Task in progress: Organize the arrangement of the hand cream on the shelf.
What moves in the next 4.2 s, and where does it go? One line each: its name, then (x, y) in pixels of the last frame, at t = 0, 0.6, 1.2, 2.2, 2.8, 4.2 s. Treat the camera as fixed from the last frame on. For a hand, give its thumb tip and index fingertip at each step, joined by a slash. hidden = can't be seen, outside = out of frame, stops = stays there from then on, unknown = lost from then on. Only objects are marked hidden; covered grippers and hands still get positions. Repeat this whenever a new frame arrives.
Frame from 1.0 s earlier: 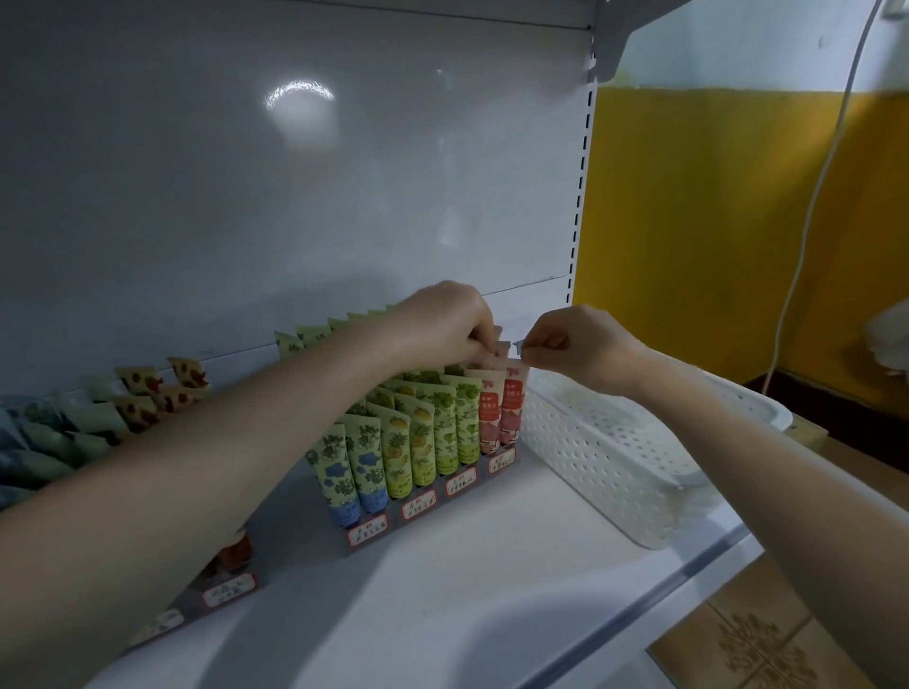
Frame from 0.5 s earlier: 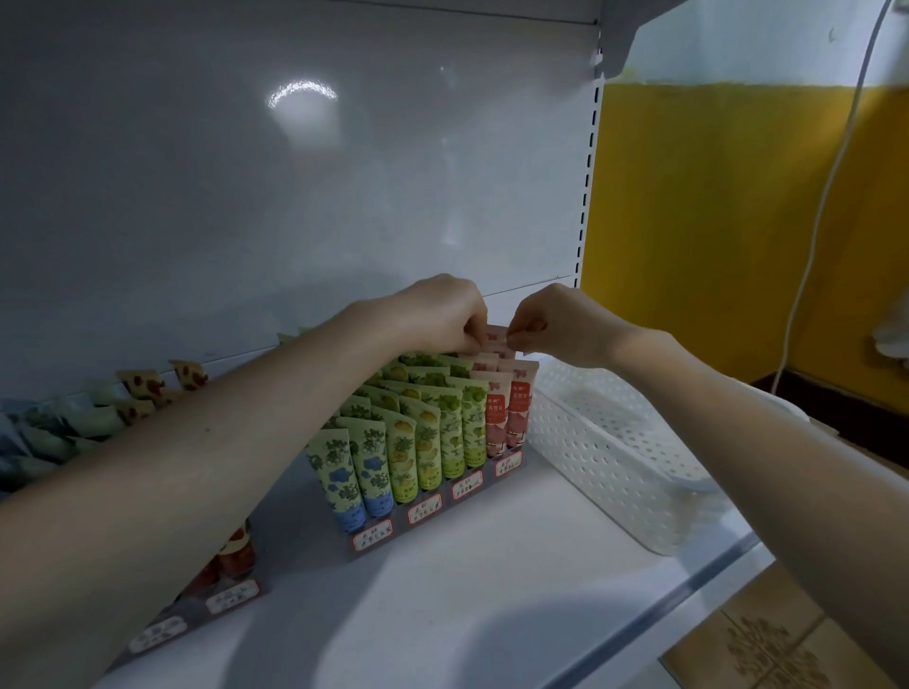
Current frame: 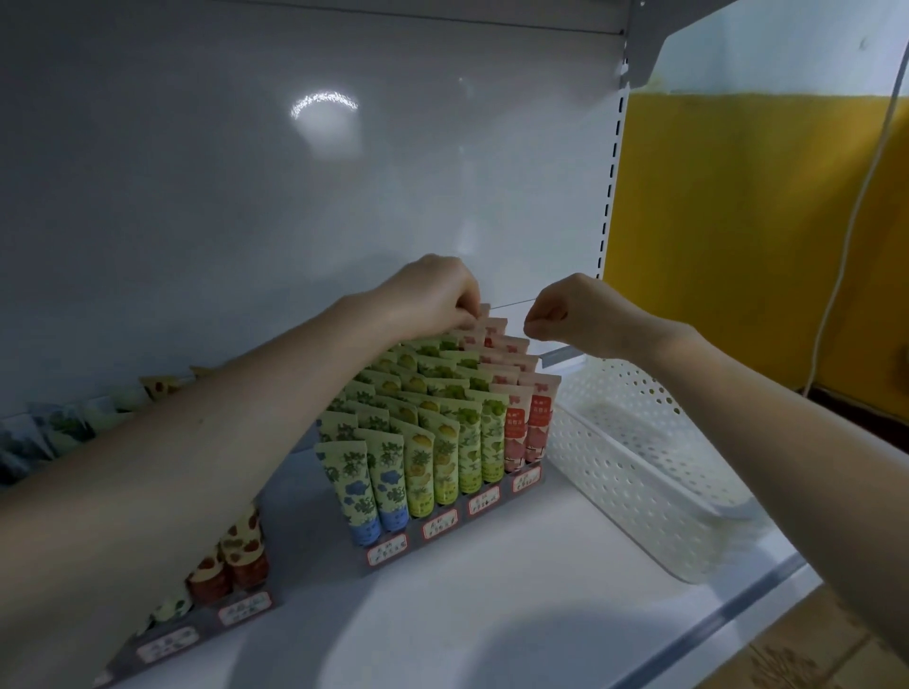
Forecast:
left hand: (476, 319)/(480, 316) (474, 336)/(481, 338) (472, 338)/(479, 336) (468, 320)/(471, 317) (454, 310)/(460, 308) (440, 277)/(449, 281)
right hand: (523, 324)/(522, 326) (513, 331)/(512, 335) (514, 331)/(513, 333) (506, 309)/(500, 311) (480, 296)/(479, 298) (488, 289)/(483, 289)

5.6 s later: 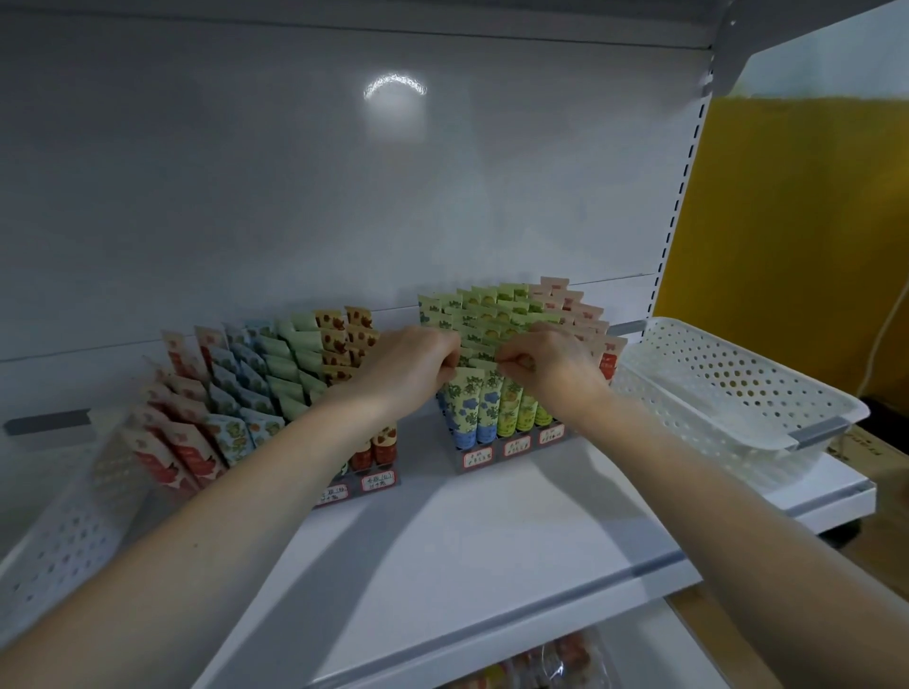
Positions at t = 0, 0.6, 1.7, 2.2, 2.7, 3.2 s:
left hand: (453, 362)/(450, 361) (452, 364)/(448, 363) (395, 421)/(356, 334) (400, 461)/(368, 369) (419, 357)/(418, 362) (446, 348)/(446, 360)
right hand: (503, 356)/(495, 353) (503, 357)/(496, 354) (553, 469)/(545, 443) (633, 548)/(612, 510) (512, 360)/(509, 346) (504, 363)/(500, 358)

